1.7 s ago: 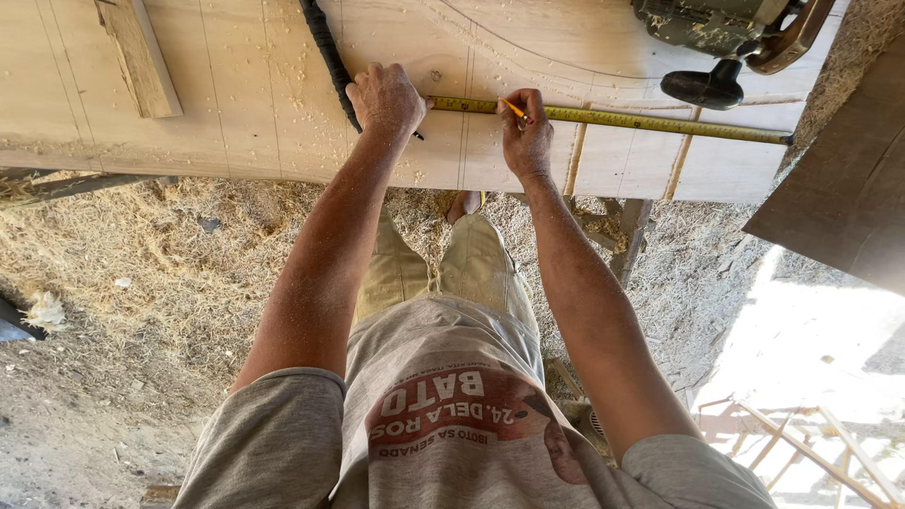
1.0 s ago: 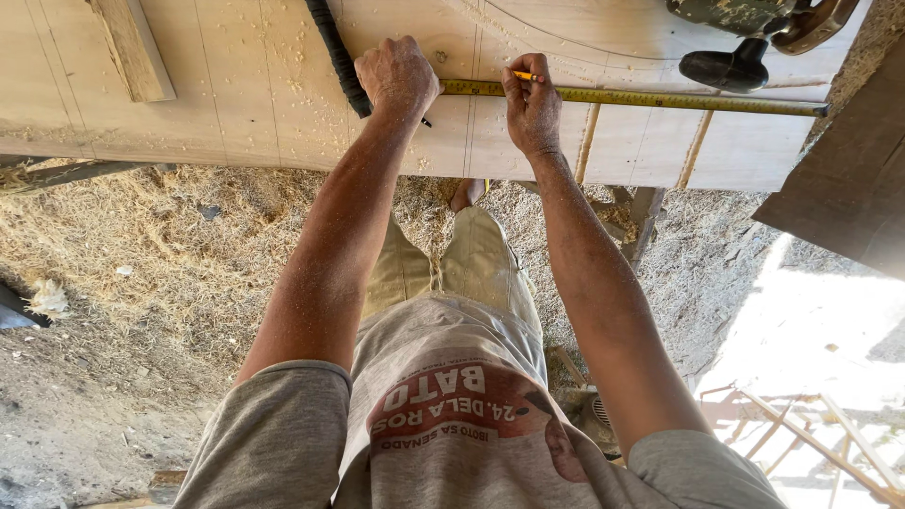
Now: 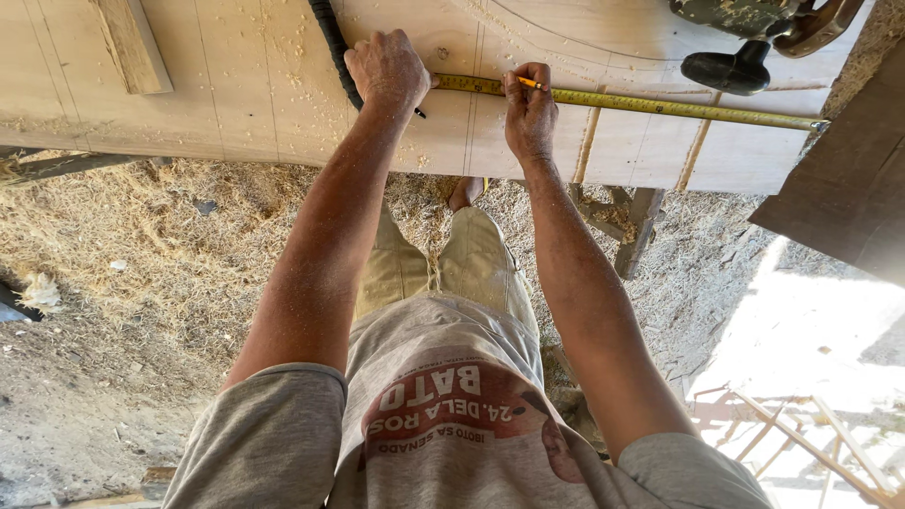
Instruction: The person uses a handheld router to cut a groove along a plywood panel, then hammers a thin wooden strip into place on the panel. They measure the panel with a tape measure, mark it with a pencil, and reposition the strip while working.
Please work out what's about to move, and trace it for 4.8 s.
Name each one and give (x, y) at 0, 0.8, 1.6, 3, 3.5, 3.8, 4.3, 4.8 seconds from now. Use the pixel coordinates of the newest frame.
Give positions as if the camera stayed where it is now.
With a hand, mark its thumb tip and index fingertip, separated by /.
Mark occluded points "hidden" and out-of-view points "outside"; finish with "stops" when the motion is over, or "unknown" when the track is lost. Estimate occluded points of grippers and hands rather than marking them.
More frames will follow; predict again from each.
teal and orange tape measure: (437, 82) (433, 82) (410, 80) (398, 78) (396, 131) stops
orange pencil: (530, 83) (540, 83) (540, 85) (499, 99) (496, 147) stops
left hand: (427, 75)/(398, 59) (424, 84)/(386, 57) (408, 81)/(361, 50) (393, 80)/(355, 59) (397, 137)/(357, 111) (396, 135)/(356, 110) stops
right hand: (509, 68)/(514, 74) (523, 69)/(526, 74) (523, 71)/(525, 75) (491, 96)/(498, 91) (488, 144)/(493, 144) stops

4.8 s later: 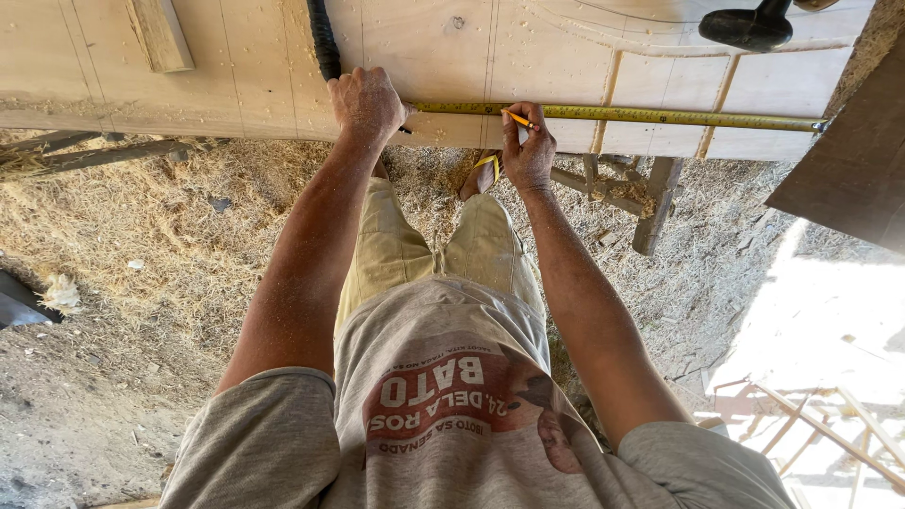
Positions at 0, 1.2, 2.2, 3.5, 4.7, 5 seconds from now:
teal and orange tape measure: (414, 107) (419, 107) (424, 107) (427, 108) (421, 85) (423, 45)
orange pencil: (519, 119) (485, 138) (453, 135) (453, 132) (575, 120) (580, 88)
left hand: (410, 111)/(375, 97) (401, 106)/(382, 95) (405, 102)/(385, 92) (403, 100)/(385, 105) (420, 90)/(382, 66) (420, 44)/(383, 18)
right hand: (509, 113)/(514, 113) (479, 127)/(488, 131) (444, 124)/(452, 126) (445, 122)/(453, 125) (542, 83)/(542, 89) (547, 48)/(545, 55)

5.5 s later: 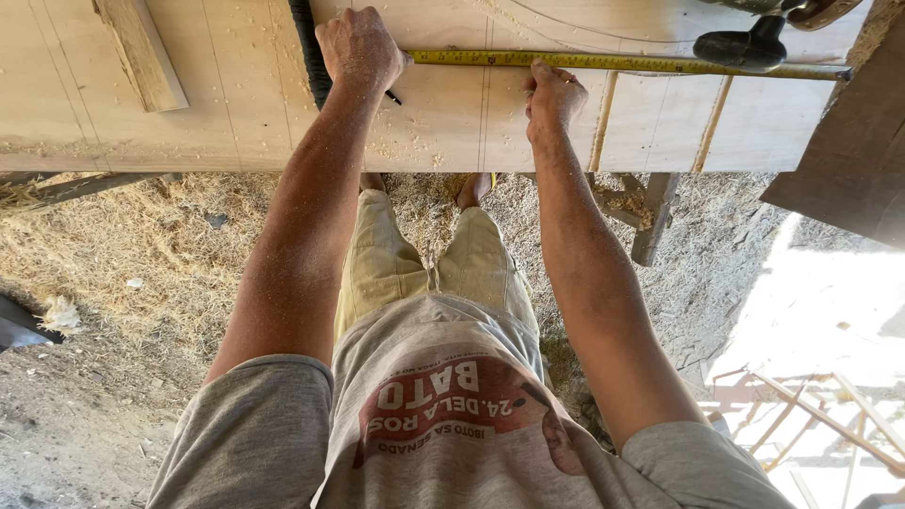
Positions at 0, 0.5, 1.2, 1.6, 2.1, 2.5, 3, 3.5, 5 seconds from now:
orange pencil: hidden hidden hidden hidden hidden hidden (466, 85) (453, 84) (480, 106)
left hand: (413, 56)/(372, 40) (406, 57)/(372, 34) (408, 58)/(369, 44) (408, 58)/(370, 42) (403, 52)/(372, 35) (388, 46)/(375, 47) (395, 43)/(379, 48) (398, 44)/(382, 48) (410, 54)/(381, 42)
right hand: (536, 52)/(538, 64) (530, 56)/(531, 78) (498, 55)/(530, 74) (500, 57)/(530, 77) (500, 57)/(531, 76) (507, 51)/(531, 80) (443, 65)/(452, 71) (443, 73)/(451, 77) (474, 84)/(474, 90)

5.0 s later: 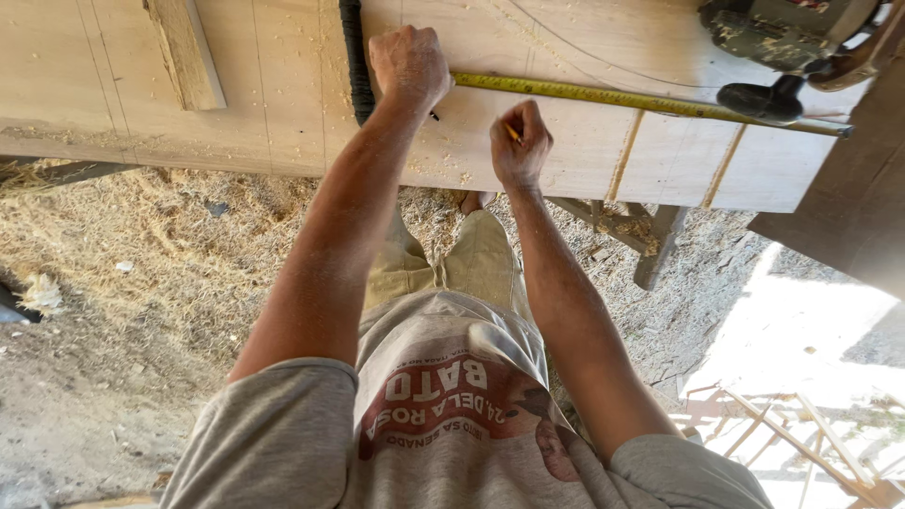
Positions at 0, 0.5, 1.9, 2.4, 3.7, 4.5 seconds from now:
teal and orange tape measure: (457, 79) (472, 135) (120, 105) stops
thin wooden strip: (187, 51) (187, 51) outside (462, 136) (462, 145) (464, 145)
left hand: (445, 75)/(418, 60) (476, 134)/(437, 117) outside (488, 122)/(438, 66) (466, 110)/(436, 68) (467, 113)/(435, 70)
right hand: (508, 112)/(508, 118) (516, 168)/(504, 167) (256, 71)/(279, 35) (436, 227)/(459, 205) (430, 213)/(452, 193) (427, 214)/(450, 190)

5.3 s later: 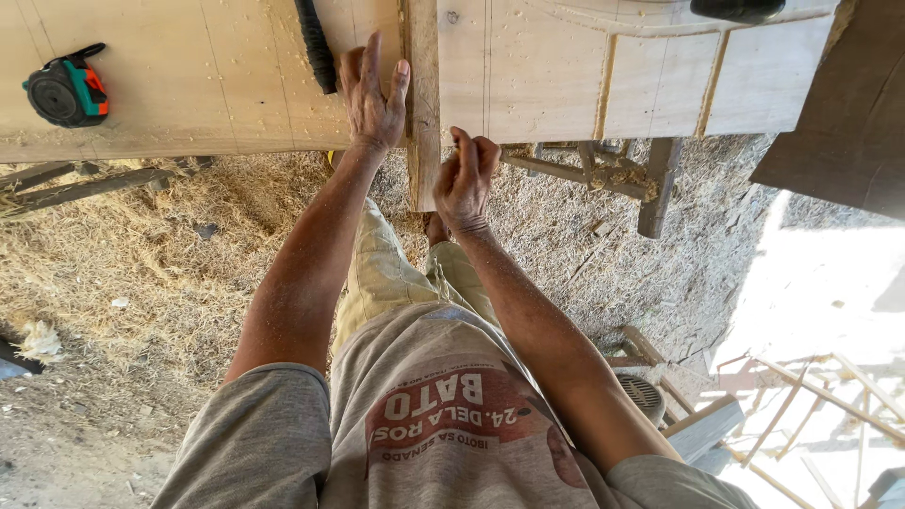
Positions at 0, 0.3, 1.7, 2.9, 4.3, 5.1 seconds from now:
orange pencil: hidden (389, 114) (146, 71) stops
thin wooden strip: (423, 78) (423, 78) (422, 22) outside outside (426, 43)
black claw hammer: (312, 34) (312, 34) outside outside outside (514, 51)
left hand: (407, 59)/(375, 22) (367, 70)/(378, 77) (447, 49)/outside (425, 32)/outside (428, 9)/outside (397, 127)/(364, 147)
right hand: (459, 151)/(455, 130) (392, 125)/(395, 101) (538, 1)/(534, 41) outside/(509, 38) outside (537, 103)/(530, 138)

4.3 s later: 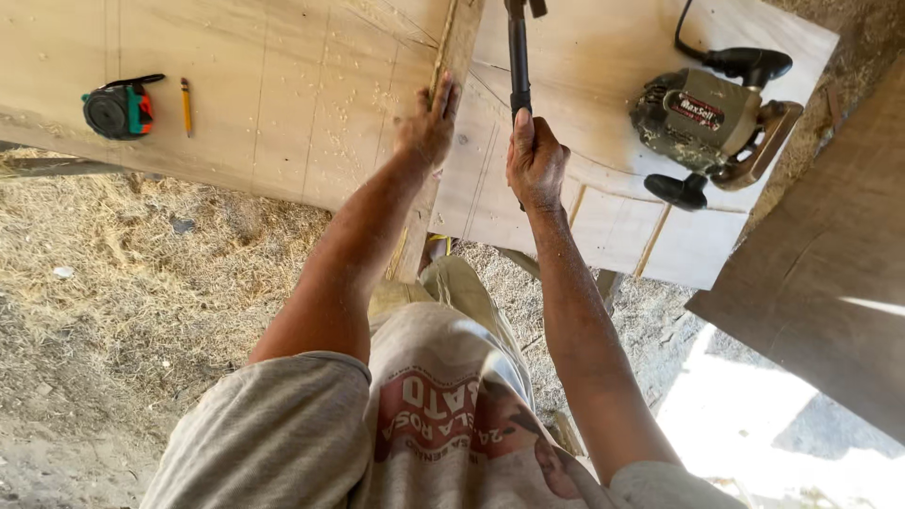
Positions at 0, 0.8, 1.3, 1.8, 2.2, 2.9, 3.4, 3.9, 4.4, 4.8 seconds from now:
thin wooden strip: (450, 92) (434, 167) (425, 194) (424, 197) (424, 197) (430, 169) (441, 127) (453, 82) (448, 88) (448, 88)
black claw hammer: (519, 78) (499, 199) (473, 246) (446, 264) (510, 326) (466, 259) (536, 171) (500, 66) (334, 98) (238, 103)
left hand: (445, 122)/(457, 81) (393, 202)/(360, 208) (415, 203)/(387, 195) (414, 199)/(389, 195) (416, 200)/(390, 197) (418, 202)/(396, 199) (448, 175)/(438, 108) (440, 152)/(442, 114) (360, 97)/(363, 95) (262, 116)/(237, 102)
right hand: (524, 113)/(516, 147) (508, 235)/(498, 255) (488, 280)/(479, 295) (461, 300)/(456, 310) (499, 370)/(481, 349) (483, 297)/(476, 312) (544, 204)/(518, 215) (507, 100)/(496, 138) (366, 173)/(362, 163) (367, 167)/(378, 153)

